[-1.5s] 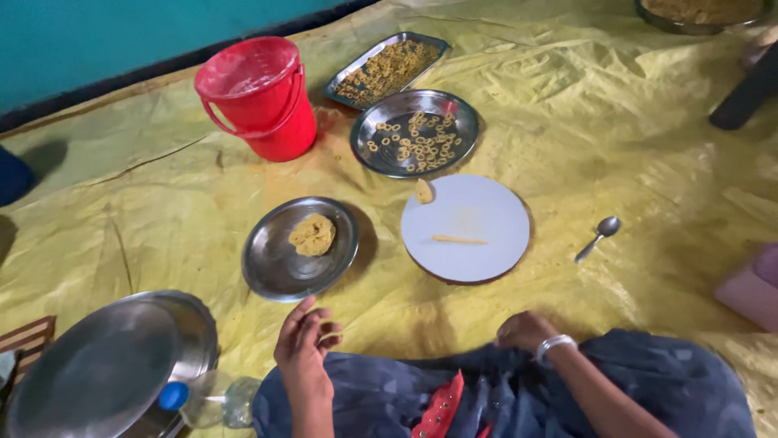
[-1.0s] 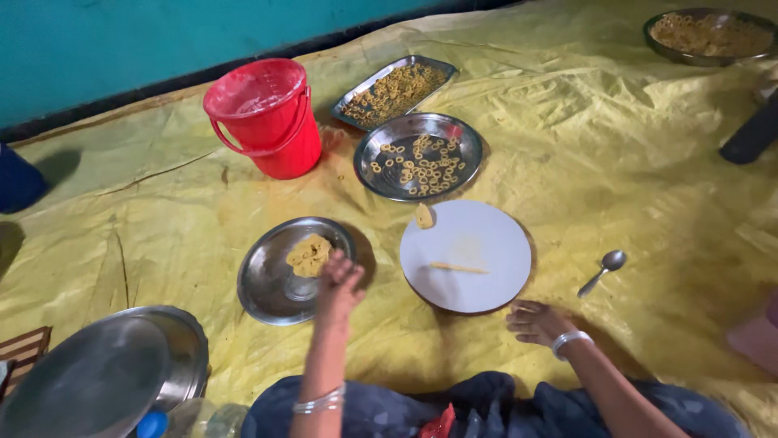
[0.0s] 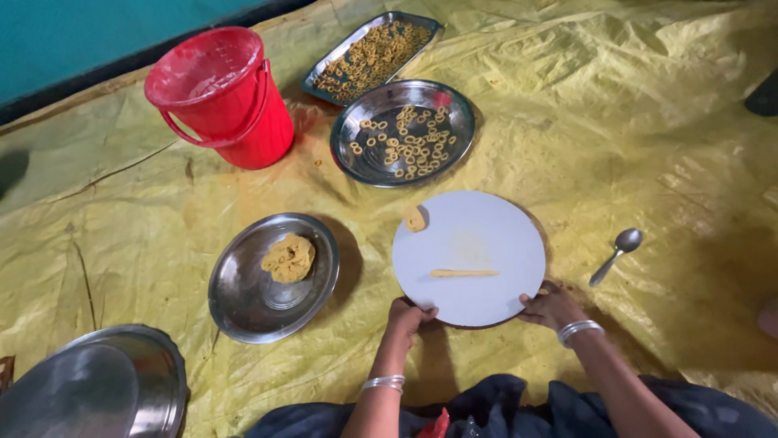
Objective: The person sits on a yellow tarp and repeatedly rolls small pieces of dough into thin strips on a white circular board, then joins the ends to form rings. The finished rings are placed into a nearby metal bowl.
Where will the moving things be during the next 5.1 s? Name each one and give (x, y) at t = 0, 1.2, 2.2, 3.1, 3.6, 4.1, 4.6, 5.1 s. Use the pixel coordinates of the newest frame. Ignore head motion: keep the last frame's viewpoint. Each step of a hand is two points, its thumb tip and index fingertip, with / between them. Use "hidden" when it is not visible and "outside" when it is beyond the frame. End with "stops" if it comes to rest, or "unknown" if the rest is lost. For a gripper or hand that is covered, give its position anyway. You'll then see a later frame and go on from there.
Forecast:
thin dough strip: (464, 273) (475, 286) (470, 272) (480, 274) (484, 278) (477, 276) (473, 272) (465, 264)
left hand: (437, 310)/(432, 299) (421, 309)/(400, 281) (415, 302)/(407, 268) (418, 305)/(406, 269) (411, 298)/(395, 277) (409, 300)/(397, 280) (412, 300)/(399, 278) (405, 294)/(399, 278)
right hand: (524, 292)/(529, 286) (437, 331)/(453, 282) (440, 301)/(460, 258) (447, 337)/(449, 280) (448, 352)/(448, 294) (442, 343)/(437, 288) (437, 333)/(427, 282) (423, 309)/(426, 261)

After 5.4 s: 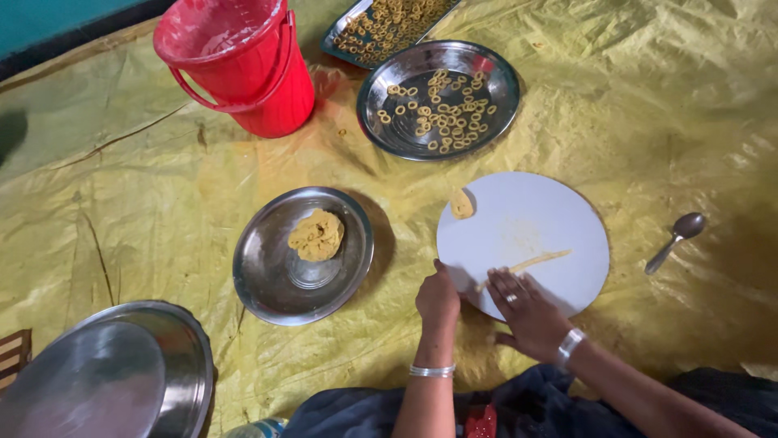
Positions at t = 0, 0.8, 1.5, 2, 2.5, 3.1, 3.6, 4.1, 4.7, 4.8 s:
thin dough strip: (520, 265) (516, 244) (520, 249) (523, 247) (526, 247) (530, 249) (527, 239) (532, 250) (535, 243) (531, 242)
left hand: (455, 291)/(433, 260) (450, 289)/(431, 260) (451, 287)/(430, 259) (447, 282)/(447, 276) (442, 287)/(450, 277) (446, 289)/(445, 272) (444, 286)/(438, 261) stops
right hand: (492, 341)/(491, 282) (473, 279)/(483, 232) (484, 287)/(491, 236) (467, 293)/(470, 251) (463, 290)/(472, 245) (465, 288)/(474, 244) (483, 279)/(498, 234) (507, 291)/(513, 244) (510, 277)/(513, 231) (506, 271)/(513, 227)

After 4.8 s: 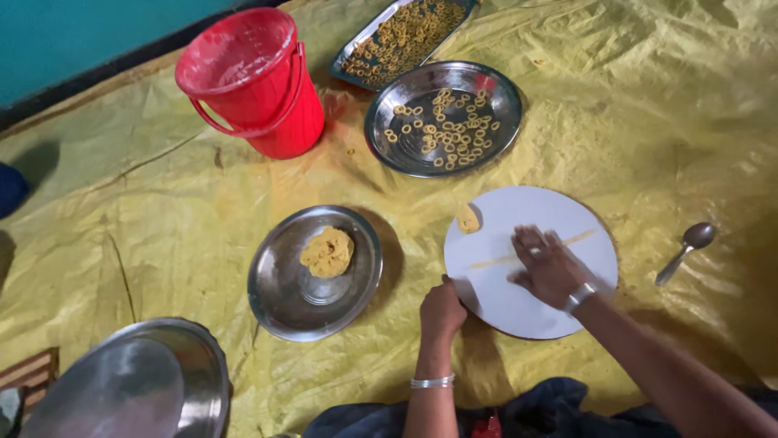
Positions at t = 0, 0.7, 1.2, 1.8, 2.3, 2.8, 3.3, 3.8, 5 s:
thin dough strip: (535, 252) (530, 250) (532, 268) (537, 271) (537, 273) (534, 266) (530, 258) (535, 259) (551, 274)
left hand: (453, 297)/(444, 275) (452, 299)/(441, 272) (451, 301)/(439, 274) (452, 300)/(440, 274) (452, 299)/(440, 274) (454, 294)/(459, 290) stops
right hand: (512, 281)/(516, 237) (513, 273)/(524, 229) (530, 300)/(536, 249) (529, 318)/(529, 264) (516, 336)/(519, 276) (495, 321)/(506, 265) (476, 326)/(481, 270) (461, 305)/(463, 262) (527, 276)/(524, 266)

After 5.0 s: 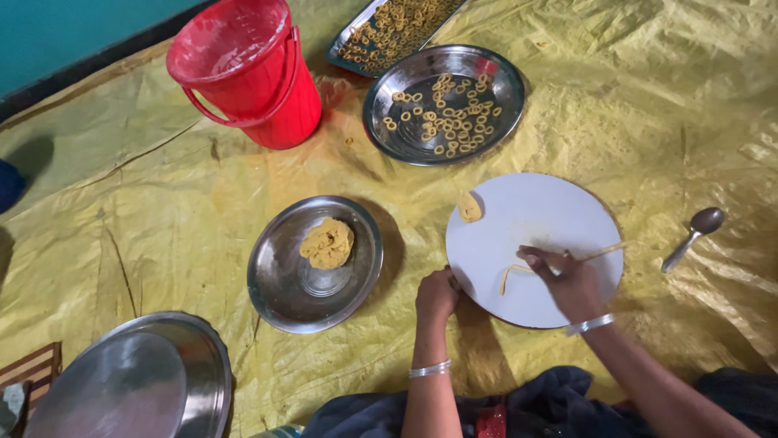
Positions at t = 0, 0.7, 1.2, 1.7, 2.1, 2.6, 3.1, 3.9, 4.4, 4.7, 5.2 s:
thin dough strip: (554, 263) (554, 268) (553, 267) (557, 266) (550, 253) (545, 253) (547, 246) (547, 233) (541, 246) (543, 249) (541, 236)
left hand: (460, 286)/(457, 280) (502, 287)/(498, 280) (497, 288)/(490, 285) (472, 269)/(468, 270) (456, 280)/(443, 267) (460, 282)/(455, 279) stops
right hand: (530, 264)/(527, 254) (485, 202)/(483, 197) (479, 202)/(480, 197) (515, 286)/(510, 252) (483, 302)/(478, 258) (477, 303)/(480, 258) (510, 304)/(514, 253) (522, 265)/(533, 221) (531, 280)/(535, 236) (546, 283)/(553, 232) (539, 263)/(551, 214)

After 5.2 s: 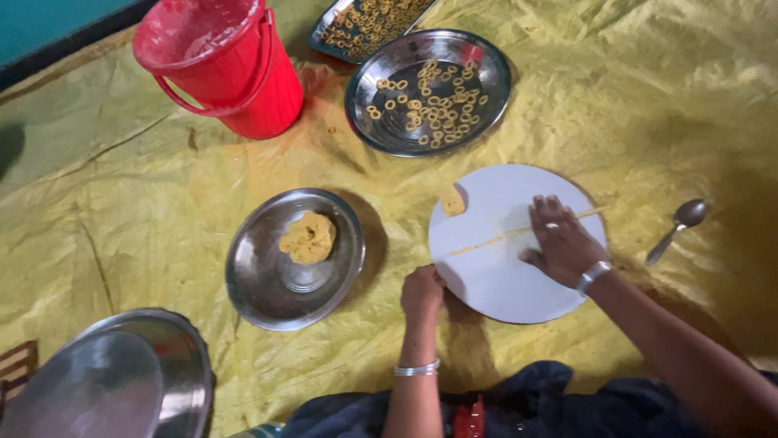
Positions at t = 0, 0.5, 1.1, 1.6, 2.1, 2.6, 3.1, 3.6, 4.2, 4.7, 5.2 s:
thin dough strip: (528, 230) (531, 235) (534, 245) (529, 225) (554, 230) (556, 231) (577, 226) stops
left hand: (445, 278)/(443, 274) (447, 281)/(441, 275) (446, 278)/(439, 274) (443, 279)/(440, 278) (446, 279)/(440, 274) (446, 278)/(442, 278) (441, 276)/(444, 280) (442, 277)/(442, 278) (446, 277)/(442, 280) (467, 310)/(449, 294) (429, 377)/(434, 337)
right hand: (525, 258)/(538, 208) (548, 248)/(560, 202) (572, 276)/(576, 221) (555, 240)/(563, 192) (622, 209)/(612, 192) (632, 215)/(627, 209) (584, 210)/(572, 200) (499, 268)/(502, 229) (590, 158)/(586, 142) outside outside

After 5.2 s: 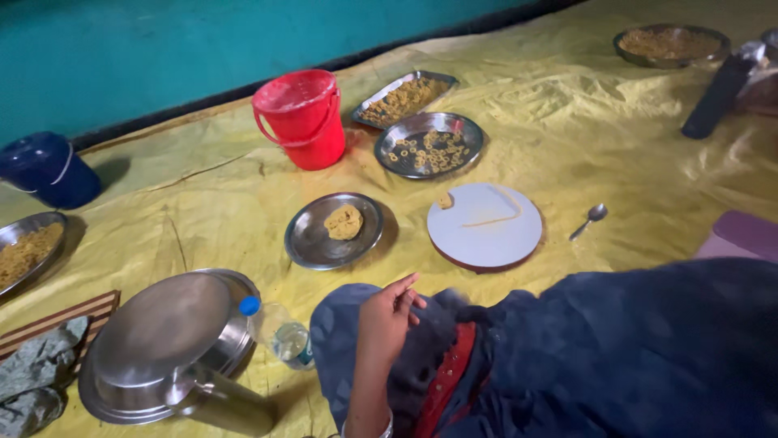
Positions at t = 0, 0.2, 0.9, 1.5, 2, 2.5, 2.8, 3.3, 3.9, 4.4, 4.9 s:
thin dough strip: (513, 217) (513, 217) (496, 266) (504, 245) (492, 244) (473, 242) (465, 241) (464, 241) (464, 242) (468, 236) (470, 237)
small dough ring: hidden hidden hidden hidden hidden hidden hidden hidden (469, 276) (476, 288) (474, 292)
left hand: (412, 294)/(416, 275) (421, 302)/(423, 285) (449, 286)/(451, 278) (481, 297)/(480, 302) (467, 274)/(484, 286) (460, 264)/(463, 263) (459, 263)/(461, 262) (464, 269)/(463, 266) (464, 272)/(444, 264) (467, 282)/(450, 263) (467, 286)/(453, 263)
right hand: (663, 285)/(654, 270) (650, 291)/(639, 277) (508, 262)/(500, 255) (470, 263)/(470, 261) (490, 266)/(490, 258) (483, 269)/(482, 263) (474, 268)/(474, 265) (470, 267)/(472, 262) (471, 270)/(471, 264) (480, 273)/(465, 263) (479, 276)/(471, 274)

